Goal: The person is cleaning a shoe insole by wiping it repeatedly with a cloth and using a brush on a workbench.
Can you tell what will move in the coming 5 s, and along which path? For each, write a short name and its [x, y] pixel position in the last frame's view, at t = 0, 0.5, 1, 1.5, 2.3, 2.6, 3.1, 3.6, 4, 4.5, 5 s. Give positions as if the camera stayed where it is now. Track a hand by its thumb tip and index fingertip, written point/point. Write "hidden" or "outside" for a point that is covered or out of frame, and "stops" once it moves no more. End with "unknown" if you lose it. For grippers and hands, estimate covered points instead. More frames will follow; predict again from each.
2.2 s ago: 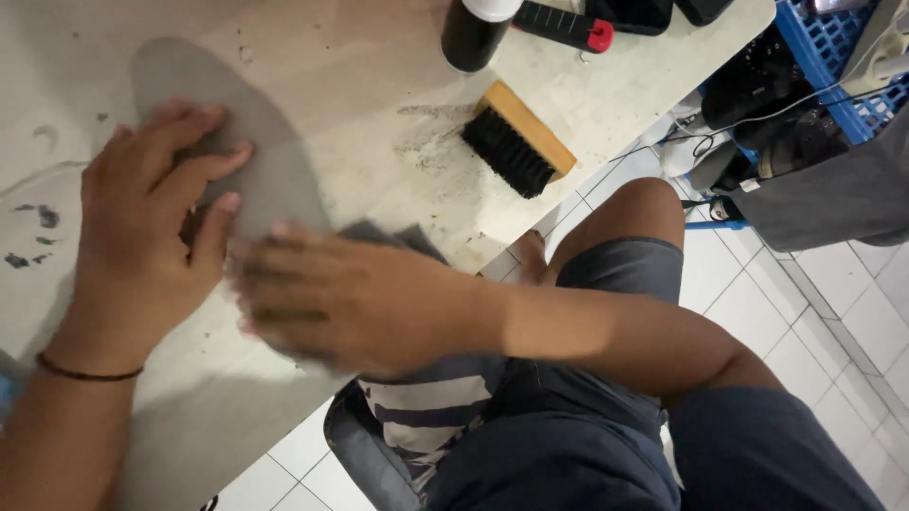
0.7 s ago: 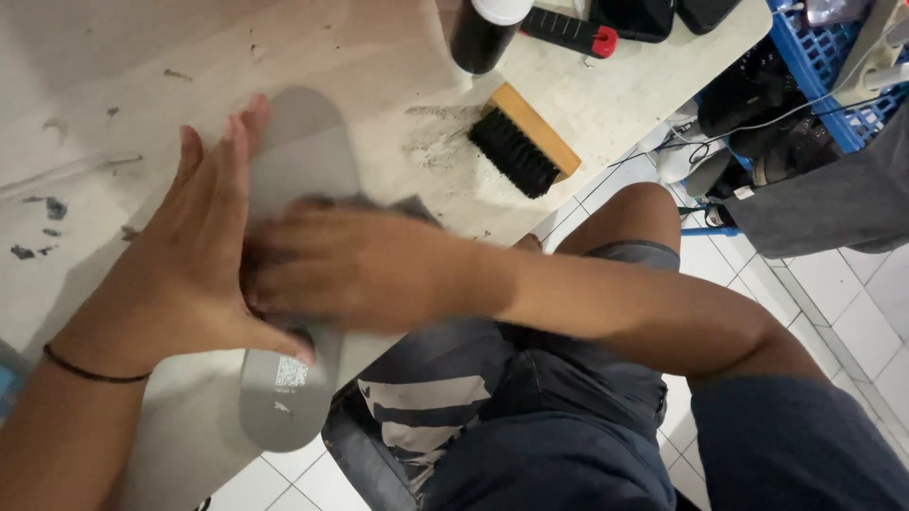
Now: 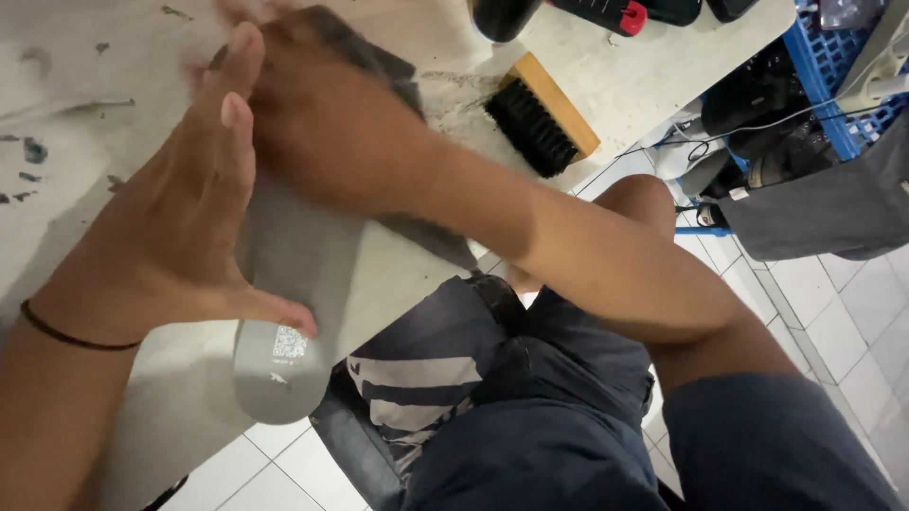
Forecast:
gray shoe insole: [298, 227] [300, 223] [291, 233] [304, 228] [308, 237] [308, 237] [315, 233] [312, 233] [301, 235] [275, 242] [273, 243]
dark gray cloth: [355, 121] [352, 100] [365, 152] [386, 151] [344, 256] [347, 194] [357, 266] [410, 279] [368, 248] [364, 266] [361, 245]
left hand: [327, 336]/[254, 111] [331, 345]/[262, 123] [336, 347]/[281, 118] [319, 345]/[284, 123] [330, 424]/[345, 315] [235, 197]/[251, 113] [292, 199]/[324, 148] [359, 267]/[385, 191] [328, 243]/[344, 189] [294, 215]/[318, 216] [280, 211]/[307, 209]
right hand: [246, 173]/[237, 136] [228, 86]/[223, 62] [276, 204]/[235, 112] [291, 235]/[263, 130] [394, 226]/[326, 136] [302, 331]/[257, 269] [356, 368]/[324, 352] [433, 295]/[351, 271] [346, 246]/[336, 189] [335, 311]/[320, 286] [322, 279]/[298, 250]

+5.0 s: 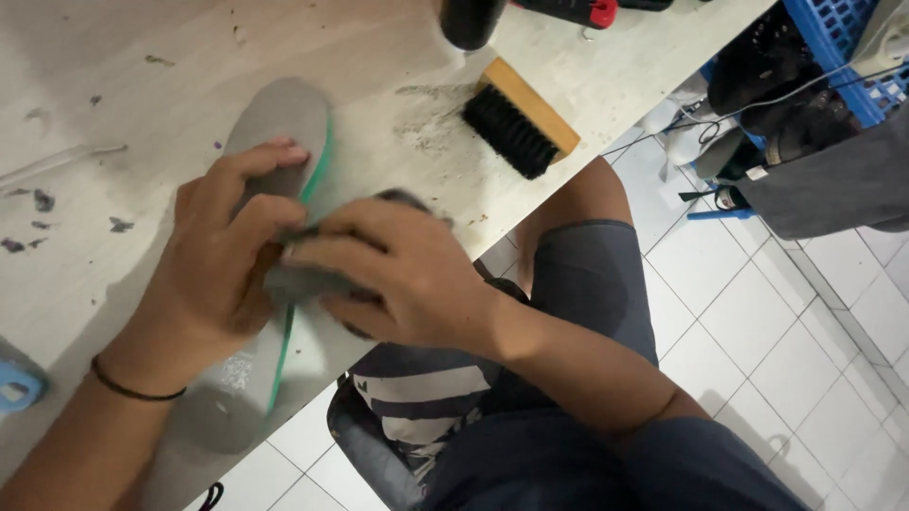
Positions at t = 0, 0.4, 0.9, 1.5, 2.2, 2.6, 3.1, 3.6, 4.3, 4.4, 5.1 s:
gray shoe insole: [263, 267] [262, 267] [254, 267] [274, 258] [331, 233] [330, 231] [335, 224] [343, 212] [333, 206] [323, 210] [269, 238]
dark gray cloth: [348, 263] [343, 271] [325, 315] [360, 322] [454, 190] [453, 164] [444, 181] [417, 199] [360, 249] [383, 214] [372, 201]
left hand: [271, 234]/[296, 231] [250, 222]/[282, 225] [233, 220]/[273, 233] [274, 221]/[280, 244] [340, 223]/[314, 157] [318, 216]/[313, 161] [295, 202]/[309, 159] [290, 203]/[286, 147] [293, 186]/[282, 142] [280, 195]/[279, 149] [216, 185]/[186, 148]
right hand: [313, 298]/[284, 272] [285, 323]/[273, 306] [285, 365]/[253, 354] [266, 387]/[297, 388] [378, 215]/[359, 186] [401, 215]/[370, 182] [378, 239]/[344, 214] [333, 294]/[283, 272] [268, 375]/[257, 376] [276, 319]/[269, 314] [324, 323]/[293, 285]

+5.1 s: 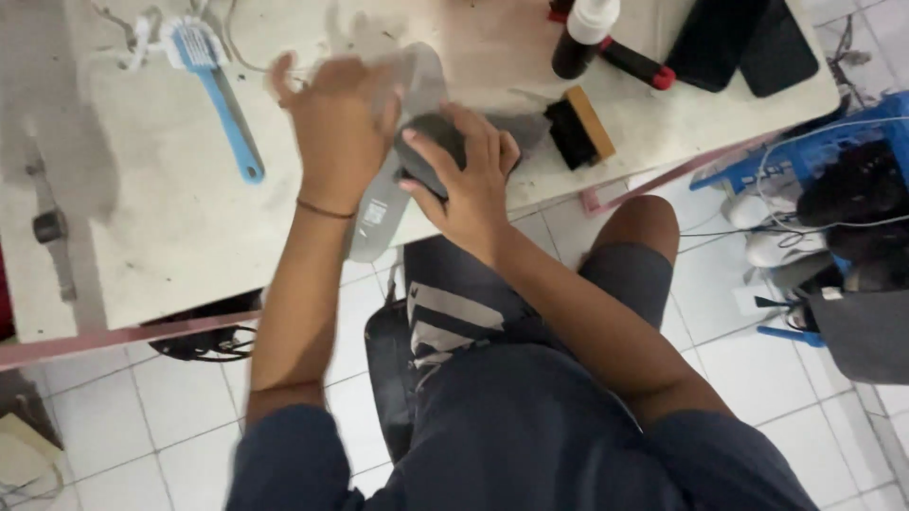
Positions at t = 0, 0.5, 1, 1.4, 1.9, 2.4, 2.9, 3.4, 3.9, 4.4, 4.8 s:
gray shoe insole: [393, 153] [394, 154] [394, 154] [394, 154] [394, 154] [394, 154] [407, 156] [409, 157] [410, 158] [401, 155] [388, 173]
dark gray cloth: [462, 149] [466, 151] [466, 151] [466, 151] [466, 151] [466, 151] [470, 154] [458, 154] [427, 173] [411, 158] [430, 150]
glossy black smartphone: [713, 40] [713, 40] [713, 40] outside [679, 16] stops
dark smartphone with colorful lock screen: [777, 50] [777, 50] [777, 50] [777, 50] [762, 13] [744, 38] [757, 44] stops
left hand: [391, 92]/[388, 68] [419, 253]/[442, 214] [523, 306]/[515, 310] [514, 277]/[507, 290] [514, 278]/[508, 291] [481, 319]/[478, 317] [408, 267]/[388, 244] [408, 241]/[385, 223] [404, 236]/[359, 206] [411, 229]/[352, 190] [398, 272]/[381, 209]
right hand: [410, 179]/[407, 141] [460, 367]/[426, 365] [696, 165]/[707, 154] [686, 53]/[721, 14] [736, 46]/outside [697, 146]/[704, 116] [439, 197]/[427, 170] [404, 195]/[408, 174] [390, 220]/[399, 204] [365, 215]/[376, 209] [399, 202]/[395, 186]

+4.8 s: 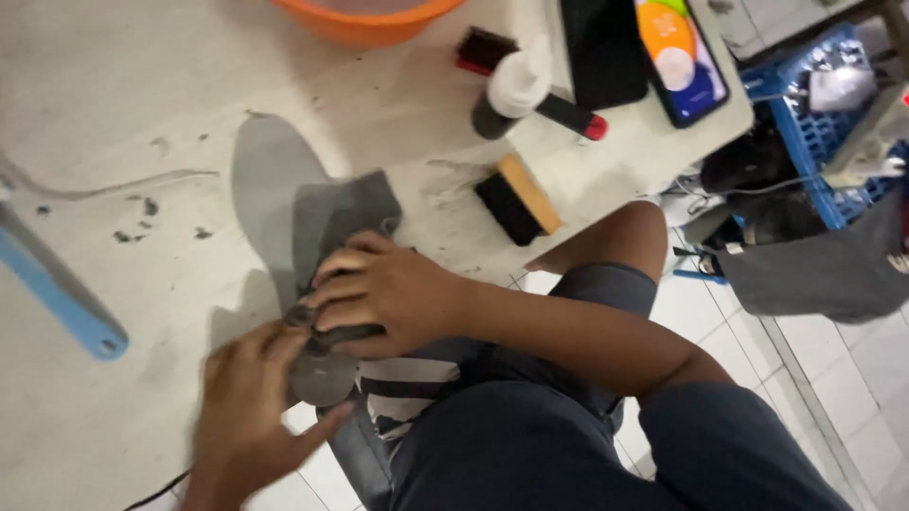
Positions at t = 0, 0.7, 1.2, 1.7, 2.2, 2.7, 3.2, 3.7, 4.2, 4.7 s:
gray shoe insole: [295, 255] [303, 254] [304, 250] [319, 208] [324, 205] [326, 207] [328, 208] [331, 206] [330, 207] [322, 205]
dark gray cloth: [345, 248] [311, 291] [321, 209] [329, 194] [330, 172] [335, 151] [344, 122] [365, 119] [370, 121] [358, 190]
left hand: [344, 401]/[302, 330] [243, 283]/[271, 213] [257, 305]/[237, 179] [310, 330]/[219, 185] [323, 337]/[219, 195] [323, 336]/[229, 195] [320, 335]/[228, 196] [318, 335]/[232, 197] [315, 338]/[241, 196] [316, 348]/[243, 196]
right hand: [327, 346]/[316, 321] [325, 381]/[274, 360] [295, 319]/[255, 282] [281, 279]/[254, 243] [294, 244]/[261, 206] [290, 210]/[257, 166] [273, 173]/[259, 118] [278, 162]/[279, 98] [283, 159]/[284, 93] [285, 252]/[276, 179]

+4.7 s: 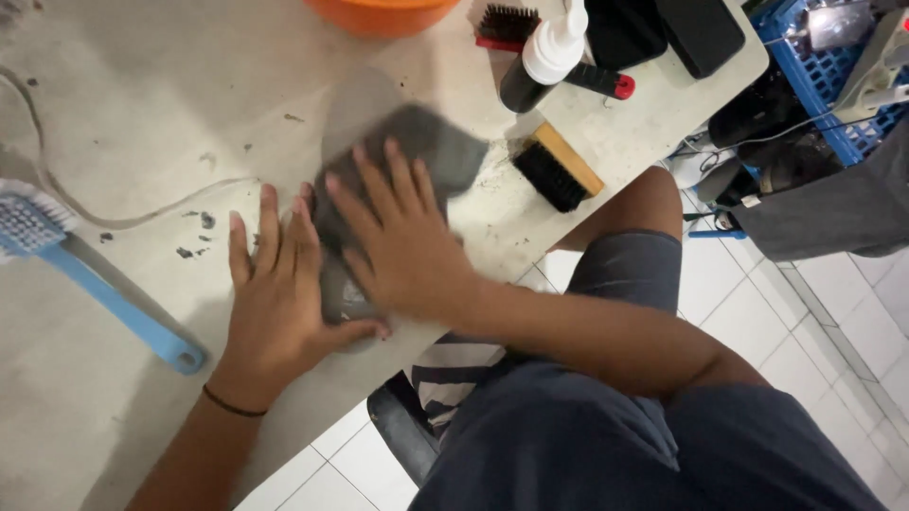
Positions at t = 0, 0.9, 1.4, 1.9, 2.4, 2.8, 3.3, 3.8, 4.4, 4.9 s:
gray shoe insole: [361, 206] [365, 220] [371, 223] [366, 215] [358, 208] [361, 205] [353, 205] [357, 208] [355, 208] [364, 209]
dark gray cloth: [398, 185] [390, 277] [382, 282] [385, 308] [415, 280] [406, 307] [389, 274] [385, 280] [372, 285] [393, 312]
left hand: [392, 336]/[306, 197] [335, 348]/[317, 207] [328, 337]/[337, 220] [330, 276]/[339, 218] [335, 275]/[346, 226] [334, 281]/[347, 228] [313, 294]/[338, 225] [360, 361]/[300, 208] [352, 368]/[310, 208] [330, 283]/[312, 200]
right hand: [344, 250]/[330, 178] [362, 348]/[330, 296] [368, 377]/[327, 339] [373, 393]/[339, 376] [392, 376]/[368, 334] [391, 383]/[364, 345] [388, 356]/[352, 335] [347, 328]/[313, 313] [374, 343]/[335, 341] [416, 368]/[404, 365]

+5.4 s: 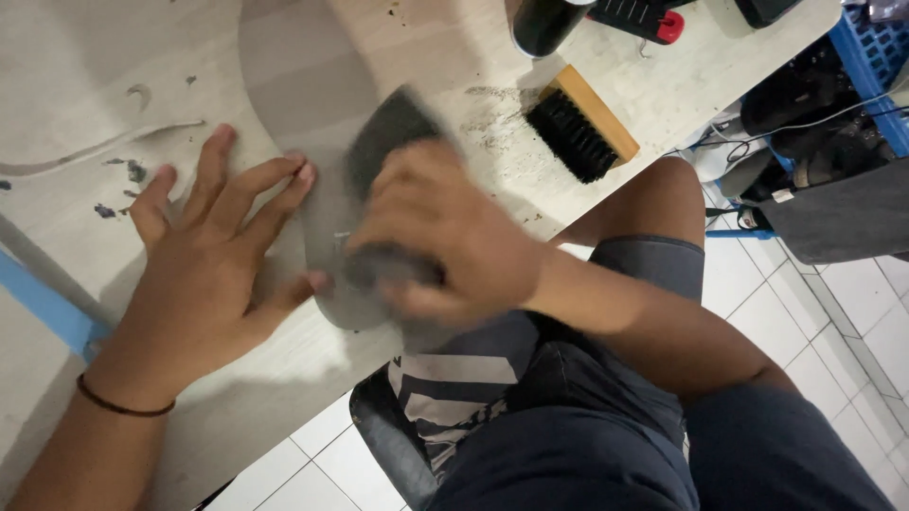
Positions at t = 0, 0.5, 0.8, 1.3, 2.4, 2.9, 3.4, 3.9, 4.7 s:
gray shoe insole: [327, 156] [328, 148] [315, 152] [300, 157] [319, 169] [316, 165] [314, 170] [315, 166] [338, 169]
dark gray cloth: [402, 220] [394, 243] [366, 185] [347, 182] [312, 130] [291, 97] [270, 82] [286, 83] [325, 112]
left hand: [304, 280]/[308, 179] [313, 283]/[317, 185] [336, 291]/[277, 166] [347, 300]/[243, 146] [323, 310]/[288, 159] [360, 312]/[283, 149] [361, 307]/[258, 134] [354, 301]/[234, 132] [361, 320]/[234, 140]
right hand: [380, 297]/[349, 265] [370, 301]/[335, 272] [336, 177]/[314, 149] [305, 252]/[257, 222] [246, 183]/[205, 100] [216, 142]/[193, 62] [207, 114]/[178, 28] [204, 116]/[186, 13] [267, 161]/[235, 75]

